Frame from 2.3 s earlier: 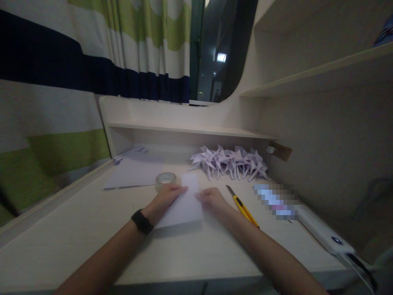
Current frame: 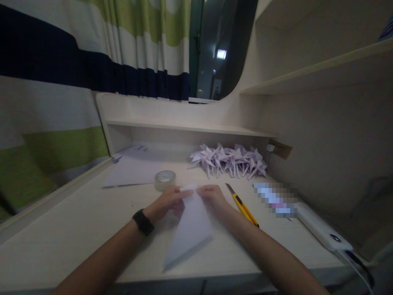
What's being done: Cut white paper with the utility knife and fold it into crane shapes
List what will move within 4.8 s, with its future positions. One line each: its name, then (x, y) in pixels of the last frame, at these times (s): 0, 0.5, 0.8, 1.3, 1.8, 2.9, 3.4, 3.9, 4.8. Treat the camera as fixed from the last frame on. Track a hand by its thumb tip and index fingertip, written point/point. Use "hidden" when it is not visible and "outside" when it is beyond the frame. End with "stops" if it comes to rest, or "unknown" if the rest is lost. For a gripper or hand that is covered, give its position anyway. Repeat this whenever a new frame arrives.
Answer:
white paper sheet: (190, 225) (188, 230) (179, 216) (183, 199) (198, 204) (200, 209) (202, 226) (192, 208) (201, 214)
left hand: (193, 193)/(192, 200) (186, 190)/(182, 195) (175, 181)/(173, 184) (172, 174)/(172, 177) (187, 193)/(184, 199) (190, 196)/(185, 205) (192, 206)/(187, 212) (183, 193)/(178, 199) (188, 202)/(186, 208)
right hand: (196, 193)/(196, 195) (191, 204)/(191, 206) (193, 203)/(195, 206) (206, 184)/(203, 180) (204, 191)/(205, 191) (201, 190)/(203, 192) (202, 206)/(201, 207) (215, 190)/(212, 192) (203, 198)/(203, 198)

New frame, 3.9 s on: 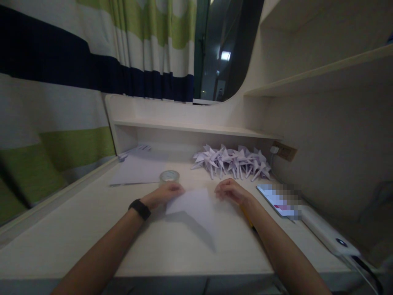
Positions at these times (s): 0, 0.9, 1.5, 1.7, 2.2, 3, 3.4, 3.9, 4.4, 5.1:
white paper sheet: (195, 208) (204, 214) (200, 209) (199, 218) (197, 218) (202, 199) (206, 198) (209, 201) (203, 202) (203, 207)
yellow utility knife: (247, 215) (247, 215) (247, 215) (247, 215) (247, 215) (247, 215) (247, 215) (247, 215) (247, 215) (242, 203)
left hand: (187, 192)/(181, 199) (191, 202)/(189, 207) (189, 190)/(185, 198) (191, 197)/(184, 205) (189, 197)/(184, 203) (189, 193)/(191, 189) (188, 196)/(192, 189) (187, 189)/(188, 190) (195, 201)/(190, 204) (192, 215)/(211, 204)
right hand: (218, 191)/(215, 192) (206, 198)/(207, 198) (204, 195)/(205, 196) (202, 204)/(202, 204) (206, 201)/(206, 203) (209, 185)/(209, 184) (210, 185)/(212, 186) (212, 186)/(213, 187) (216, 178)/(216, 182) (244, 207)/(241, 197)

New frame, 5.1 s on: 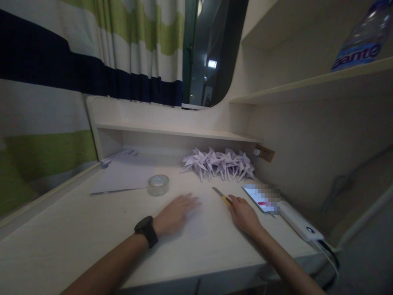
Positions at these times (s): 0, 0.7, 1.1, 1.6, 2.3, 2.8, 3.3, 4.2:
white paper sheet: (193, 209) (197, 223) (198, 220) (196, 219) (198, 219) (197, 219) (197, 219) hidden
yellow utility knife: (230, 202) (218, 221) (219, 229) (219, 228) (219, 229) (220, 228) (219, 229) (216, 226)
left hand: (182, 218)/(201, 205) (189, 215)/(192, 215) (186, 211)/(188, 213) (184, 211)/(186, 213) (198, 224)/(208, 216) (199, 226)/(207, 216) (199, 226)/(205, 213) unknown
right hand: (232, 206)/(229, 197) (226, 225)/(219, 213) (226, 230)/(216, 223) (232, 231)/(222, 226) (222, 232)/(217, 225) (217, 229)/(214, 229) (215, 230)/(213, 231) (211, 227)/(209, 229)

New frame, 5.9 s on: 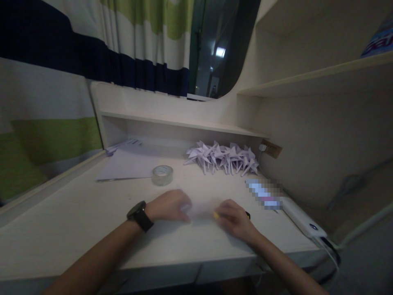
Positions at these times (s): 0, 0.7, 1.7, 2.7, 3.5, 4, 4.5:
white paper sheet: (201, 213) hidden (201, 193) (202, 191) (200, 192) (199, 190) (195, 192)
yellow utility knife: (222, 216) (236, 197) (225, 206) (232, 202) (221, 209) (217, 208) (212, 208)
white paper strip: (187, 210) (191, 179) hidden hidden hidden hidden hidden
left hand: (190, 221)/(189, 211) (189, 181)/(189, 185) (196, 192)/(194, 199) (196, 193)/(193, 198) (197, 197)/(192, 198) (197, 196)/(192, 196) (200, 199)/(197, 204)
right hand: (219, 218)/(214, 213) (235, 199)/(234, 191) (223, 208)/(219, 202) (229, 202)/(229, 195) (218, 210)/(215, 206) (212, 207)/(211, 208) (205, 208)/(206, 209)

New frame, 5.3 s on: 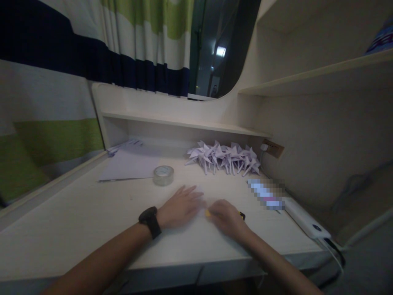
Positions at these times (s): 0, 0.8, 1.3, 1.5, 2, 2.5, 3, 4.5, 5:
white paper sheet: (196, 202) (194, 204) (194, 206) (194, 206) (193, 207) (195, 207) (196, 207) (190, 203) (183, 209)
yellow utility knife: (215, 214) (214, 216) (213, 216) (213, 216) (211, 211) (211, 211) (215, 215) (262, 217) (262, 217)
left hand: (199, 210)/(208, 205) (200, 216)/(208, 206) (193, 207)/(201, 200) stops
right hand: (211, 215)/(208, 213) (208, 216)/(206, 216) (208, 218)/(206, 215) (207, 218)/(205, 216) (205, 215)/(202, 214) (204, 214)/(202, 214) (210, 220)/(207, 219) (195, 211)/(193, 196) (194, 199)/(198, 197)

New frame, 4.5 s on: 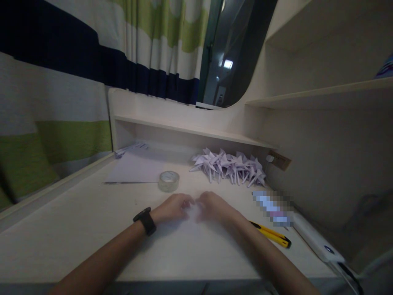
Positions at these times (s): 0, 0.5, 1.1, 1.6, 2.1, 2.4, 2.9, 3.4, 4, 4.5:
white paper sheet: (194, 212) (186, 217) (198, 193) (199, 206) (201, 205) (199, 202) hidden hidden hidden hidden
white paper strip: hidden hidden hidden (186, 224) (186, 224) (193, 224) (193, 214) (193, 198) (196, 190) (195, 186)
left hand: (187, 215)/(194, 205) (185, 185)/(184, 182) (184, 193)/(181, 199) (174, 233)/(180, 211) (180, 235)/(182, 215) (187, 232)/(184, 215) (191, 226)/(187, 208) (188, 197)/(184, 198) (189, 195)/(187, 189) (186, 189)/(180, 176)
right hand: (198, 221)/(197, 205) (199, 208)/(202, 206) (211, 188)/(214, 192) (214, 195)/(214, 196) (218, 194)/(218, 194) (204, 197)/(204, 194) (194, 222)/(192, 212) (203, 192)/(206, 195) (207, 187)/(208, 184) (205, 195)/(205, 184)

